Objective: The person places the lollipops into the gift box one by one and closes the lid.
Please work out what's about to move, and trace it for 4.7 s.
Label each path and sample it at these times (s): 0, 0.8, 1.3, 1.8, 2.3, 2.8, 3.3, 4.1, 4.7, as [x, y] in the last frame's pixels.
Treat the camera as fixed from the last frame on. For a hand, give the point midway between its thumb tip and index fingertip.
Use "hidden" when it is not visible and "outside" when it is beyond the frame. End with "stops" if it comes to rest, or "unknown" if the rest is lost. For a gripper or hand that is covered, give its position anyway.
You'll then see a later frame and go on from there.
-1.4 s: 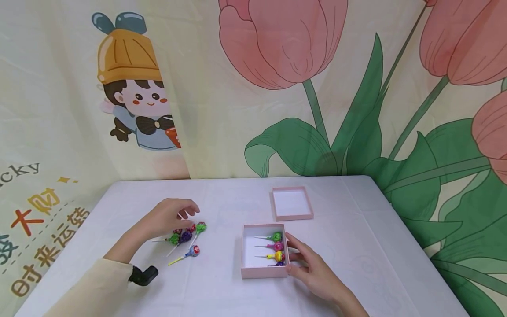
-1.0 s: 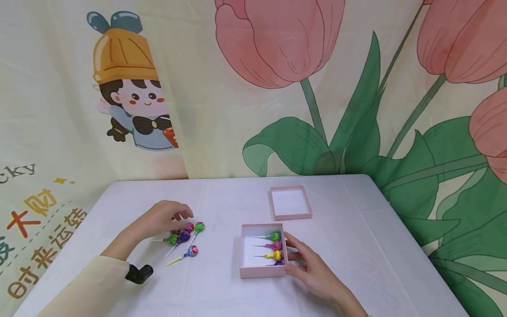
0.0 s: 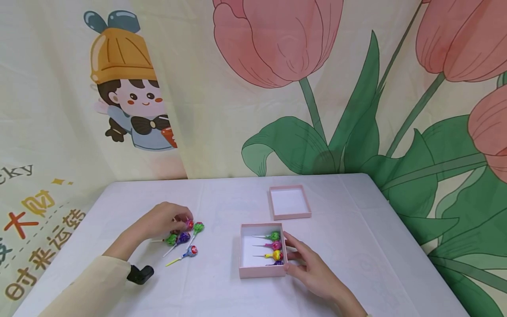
pink lollipop: [189, 224] [216, 214] [249, 222] [266, 228] [268, 234] [269, 237] [268, 238] stops
left hand: [180, 222] [205, 216] [237, 222] [254, 228] [256, 233] [256, 235] stops

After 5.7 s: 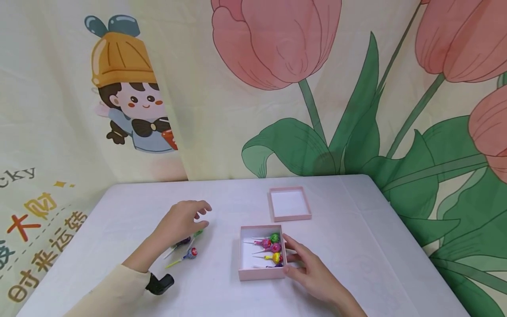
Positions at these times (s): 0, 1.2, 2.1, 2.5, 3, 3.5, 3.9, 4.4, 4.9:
green lollipop: [199, 231] [202, 229] [214, 231] [221, 223] [244, 224] [264, 239] [268, 246] [267, 250] [265, 251]
left hand: [198, 217] [192, 228] [202, 228] [209, 222] [233, 223] [252, 236] [256, 242] stops

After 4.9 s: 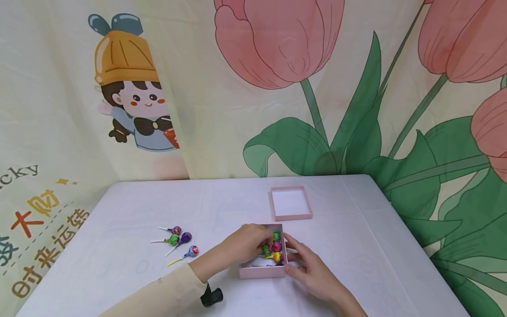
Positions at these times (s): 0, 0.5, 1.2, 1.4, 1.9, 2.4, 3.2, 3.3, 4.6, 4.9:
purple and red lollipop: [177, 231] [177, 231] [177, 231] [177, 231] [177, 231] [177, 231] [177, 231] [176, 229] [186, 223] [205, 221]
left hand: [255, 244] [255, 246] [255, 247] [254, 246] [236, 227] [192, 215] [167, 227] [167, 228] [175, 222] [193, 222]

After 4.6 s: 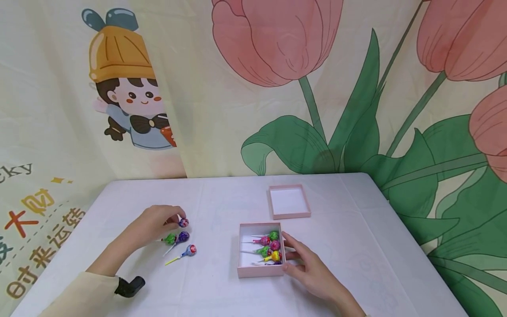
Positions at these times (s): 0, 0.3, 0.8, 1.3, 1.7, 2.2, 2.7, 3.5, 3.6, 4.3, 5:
purple and red lollipop: [183, 222] [203, 220] [236, 230] [265, 244] [267, 256] [268, 260] stops
left hand: [172, 222] [190, 221] [222, 230] [250, 243] [252, 250] [253, 256] [252, 257] [249, 252] [245, 246] [187, 222] [161, 233]

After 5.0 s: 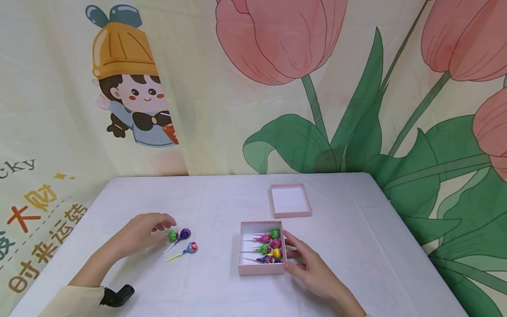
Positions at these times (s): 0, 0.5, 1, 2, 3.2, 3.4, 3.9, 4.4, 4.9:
green lollipop: [172, 235] [172, 235] [171, 233] [230, 219] [264, 231] [263, 233] [263, 238] stops
left hand: [162, 230] [164, 234] [163, 233] [220, 221] [254, 231] [253, 233] [252, 237] stops

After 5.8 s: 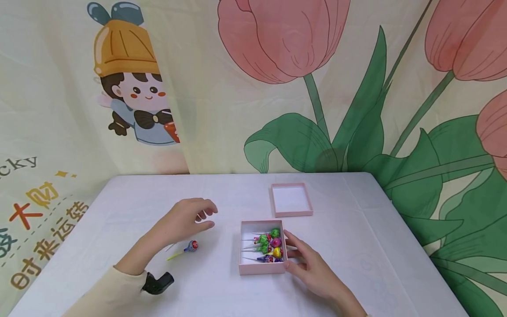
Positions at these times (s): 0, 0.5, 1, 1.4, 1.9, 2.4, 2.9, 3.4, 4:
dark purple lollipop: [186, 231] [186, 231] [186, 231] [186, 232] [192, 228] [218, 220] [246, 224] [265, 235] [264, 243]
left hand: [203, 219] [178, 227] [177, 231] [176, 231] [181, 227] [207, 221] [234, 223] [253, 234] [253, 242]

